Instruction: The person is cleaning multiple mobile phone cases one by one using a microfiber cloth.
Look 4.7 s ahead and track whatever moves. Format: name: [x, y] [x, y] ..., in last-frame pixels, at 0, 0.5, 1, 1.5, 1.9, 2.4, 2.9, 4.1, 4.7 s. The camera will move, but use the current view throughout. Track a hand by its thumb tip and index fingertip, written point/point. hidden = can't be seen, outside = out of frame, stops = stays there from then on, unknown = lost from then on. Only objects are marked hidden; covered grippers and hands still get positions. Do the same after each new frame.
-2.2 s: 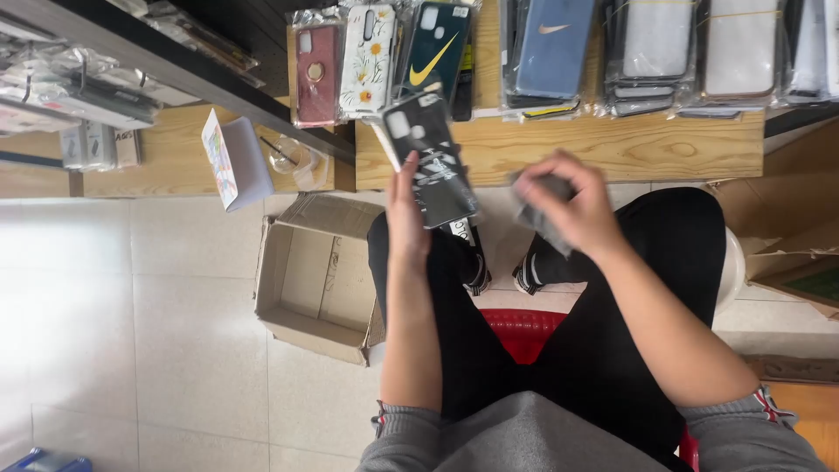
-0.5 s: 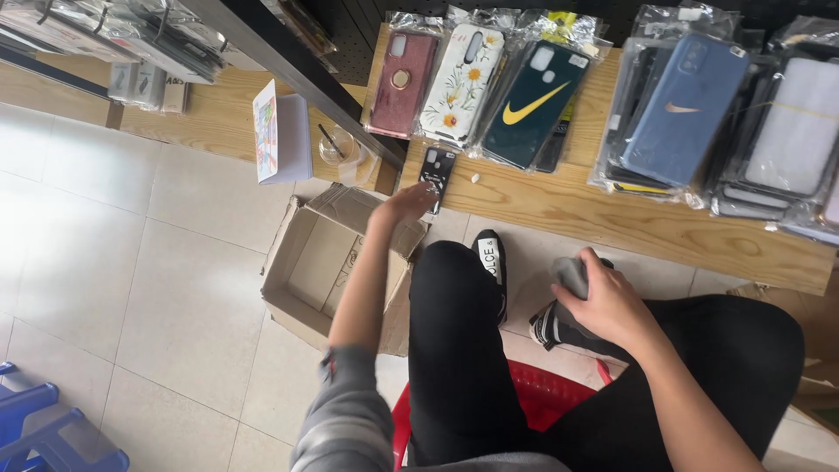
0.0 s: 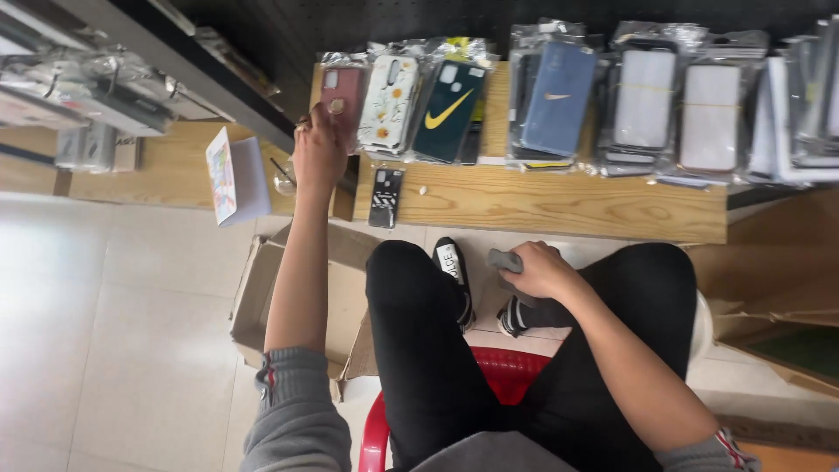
pink ring-holder phone case in plastic wrap: [338, 105] [334, 116] [334, 111] [418, 190] [487, 204] [474, 211] [487, 218] [471, 208] [434, 203]
gray microfiber cloth: [506, 264] [505, 264] [509, 261] [527, 221] [560, 208] [494, 226] [496, 226] [473, 250] [467, 247]
left hand: [337, 126]/[326, 111] [339, 131]/[310, 115] [330, 116]/[312, 110] [400, 177]/[409, 161] [452, 188]/[487, 179] [450, 196]/[477, 180] [462, 207]/[488, 190] [425, 216]/[486, 199] [397, 210]/[439, 185]
right hand: [506, 274]/[512, 266] [506, 277]/[512, 271] [499, 259]/[518, 265] [539, 206]/[542, 214] [576, 210]/[562, 202] [487, 242]/[480, 213] [484, 247]/[476, 218] [465, 276]/[452, 249] [467, 270]/[452, 239]

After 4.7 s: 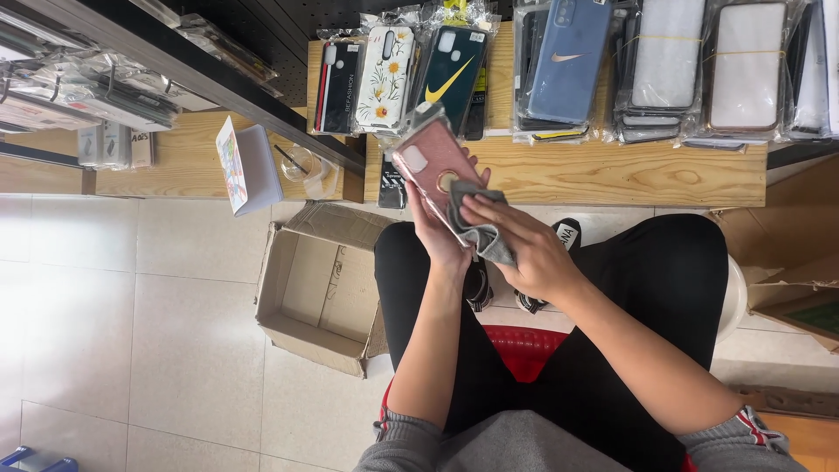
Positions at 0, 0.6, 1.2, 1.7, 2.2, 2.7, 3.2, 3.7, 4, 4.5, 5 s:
pink ring-holder phone case in plastic wrap: [443, 177] [480, 184] [485, 185] [489, 190] [470, 182] [505, 198] [500, 196] [503, 198] [504, 200] [453, 181] [497, 191]
gray microfiber cloth: [478, 223] [505, 201] [508, 201] [506, 205] [499, 208] [534, 191] [520, 200] [513, 205] [521, 199] [486, 227] [514, 204]
left hand: [405, 185]/[449, 156] [456, 170]/[491, 148] [458, 169]/[505, 158] [471, 168]/[497, 153] [445, 180]/[485, 157] [498, 181]/[513, 152] [495, 166]/[505, 151] [475, 171]/[518, 147] [476, 182]/[520, 158] [419, 181]/[456, 157] [489, 173]/[487, 145]
right hand: [479, 246]/[462, 215] [501, 221]/[492, 183] [501, 222]/[496, 177] [495, 223]/[484, 182] [491, 226]/[478, 190] [528, 203]/[518, 165] [508, 213]/[498, 176] [501, 220]/[492, 180] [513, 214]/[504, 173] [483, 244]/[463, 220] [504, 215]/[492, 179]

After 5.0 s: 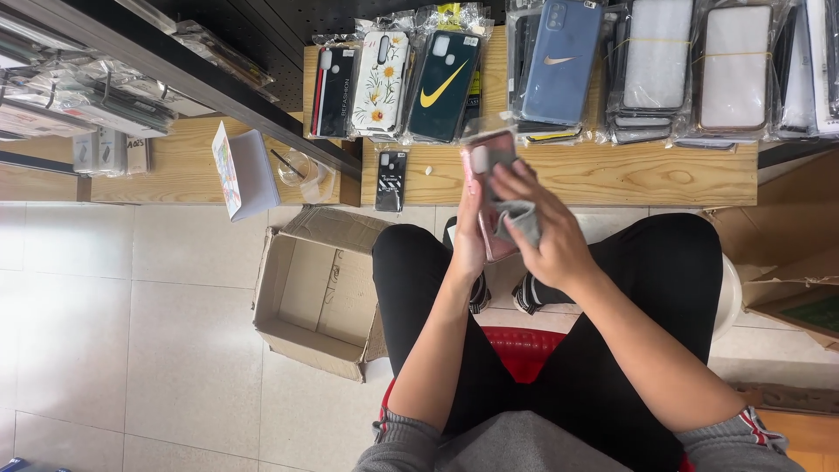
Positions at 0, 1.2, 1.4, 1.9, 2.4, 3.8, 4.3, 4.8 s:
pink ring-holder phone case in plastic wrap: [494, 193] [511, 193] [524, 191] [518, 192] [463, 186] [465, 185] [455, 182] [462, 183]
gray microfiber cloth: [511, 205] [537, 202] [558, 197] [555, 197] [514, 219] [501, 219] [476, 241] [499, 211]
left hand: [486, 175]/[484, 147] [520, 205]/[525, 170] [530, 208]/[535, 167] [522, 203]/[530, 170] [452, 183]/[440, 153] [451, 181]/[453, 159] [425, 179]/[460, 164] [423, 180]/[463, 157]
right hand: [502, 216]/[490, 181] [524, 210]/[510, 171] [551, 190]/[541, 146] [550, 194]/[539, 151] [511, 225]/[487, 197] [497, 228]/[480, 200] [470, 264]/[450, 237] [489, 227]/[481, 189]

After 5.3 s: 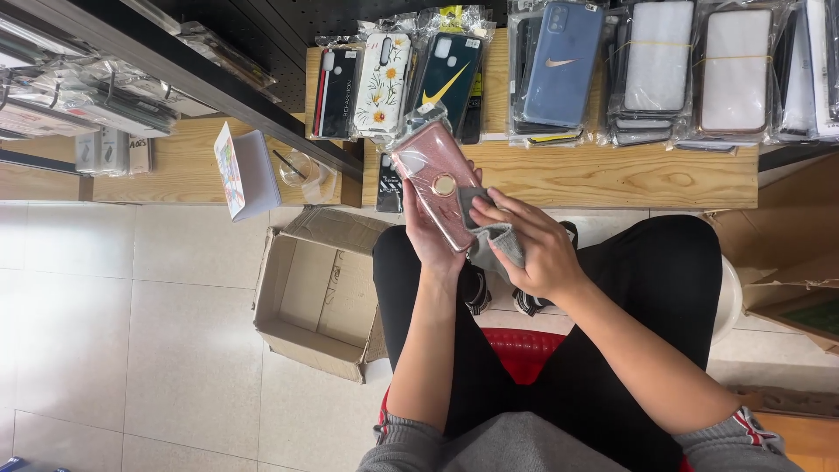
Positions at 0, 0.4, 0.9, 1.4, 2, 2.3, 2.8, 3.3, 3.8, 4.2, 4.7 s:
pink ring-holder phone case in plastic wrap: [442, 182] [497, 199] [472, 187] [503, 207] [500, 206] [463, 186] [472, 182] [497, 207] [497, 234] [518, 297] [471, 264]
gray microfiber cloth: [490, 227] [524, 207] [505, 219] [530, 210] [514, 219] [478, 241] [507, 217] [530, 244] [539, 318] [544, 334] [523, 350]
left hand: [405, 180]/[447, 156] [476, 178]/[509, 171] [441, 173]/[482, 162] [490, 177]/[522, 175] [475, 174]/[511, 158] [420, 187]/[457, 167] [438, 170]/[476, 154] [470, 191]/[485, 167] [480, 232]/[491, 221] [514, 288]/[518, 282] [461, 263]/[459, 240]
right hand: [486, 239]/[471, 219] [518, 203]/[510, 164] [496, 219]/[483, 190] [524, 204]/[510, 169] [505, 223]/[492, 189] [475, 263]/[452, 239] [501, 215]/[485, 190] [527, 236]/[510, 209] [542, 304]/[526, 277] [553, 307]/[548, 279] [515, 346]/[527, 344]

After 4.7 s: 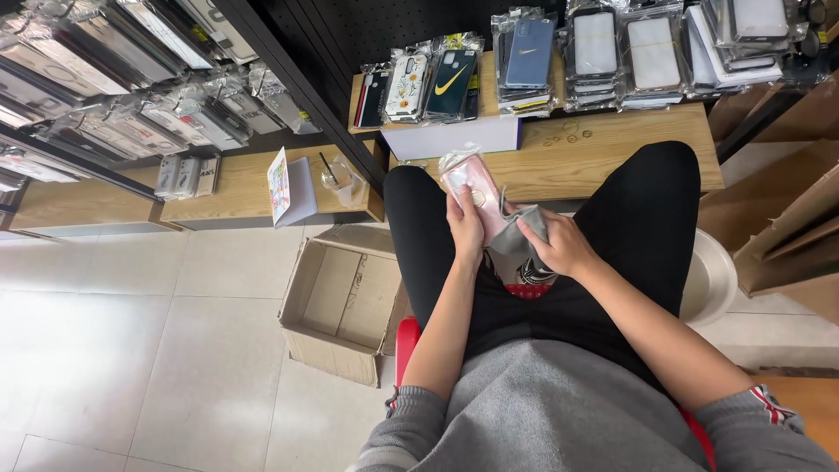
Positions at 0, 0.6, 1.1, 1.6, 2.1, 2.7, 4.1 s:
pink ring-holder phone case in plastic wrap: [475, 194] [485, 199] [493, 201] [493, 202] [492, 200] [518, 205] [501, 198]
gray microfiber cloth: [518, 229] [526, 232] [530, 232] [536, 230] [511, 244] [530, 214] [519, 224]
left hand: [467, 185]/[465, 180] [475, 188]/[474, 179] [486, 188]/[486, 181] [487, 188]/[487, 179] [473, 186]/[489, 180] [510, 198]/[524, 199] [478, 182]/[511, 184]
right hand: [510, 219]/[522, 230] [517, 214]/[535, 238] [522, 211]/[540, 235] [522, 208]/[540, 234] [504, 225]/[499, 221] [525, 215]/[521, 203] [505, 231]/[517, 231]

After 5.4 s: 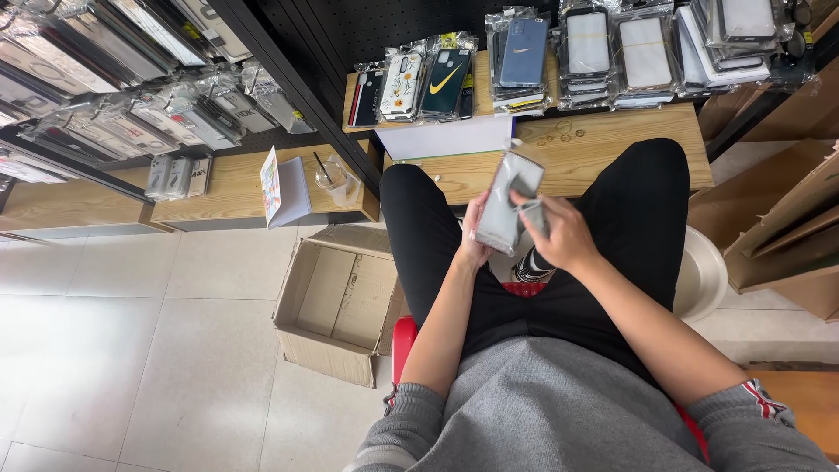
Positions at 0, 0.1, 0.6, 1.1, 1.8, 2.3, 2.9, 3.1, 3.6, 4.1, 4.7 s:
pink ring-holder phone case in plastic wrap: [507, 199] [499, 194] [511, 200] [492, 191] [509, 200] [491, 190] [504, 193] [507, 193] [498, 192] [507, 189] [530, 200]
gray microfiber cloth: [528, 208] [516, 221] [544, 196] [513, 224] [553, 188] [573, 198] [518, 206] [505, 211] [511, 209] [523, 199] [529, 188]
left hand: [485, 188]/[507, 192] [472, 183]/[500, 184] [487, 191]/[511, 194] [461, 186]/[488, 183] [486, 188]/[513, 192] [468, 180]/[507, 177] [497, 187]/[516, 187] [500, 196]/[516, 191] [493, 191]/[505, 182] [516, 195]/[517, 182] [528, 220]/[534, 201]
right hand: [518, 219]/[517, 210] [505, 233]/[508, 228] [533, 199]/[527, 181] [502, 237]/[505, 233] [547, 190]/[541, 175] [585, 165]/[586, 181] [504, 213]/[490, 221] [502, 228]/[492, 195] [506, 221]/[497, 202] [518, 210]/[510, 186] [524, 203]/[516, 172]

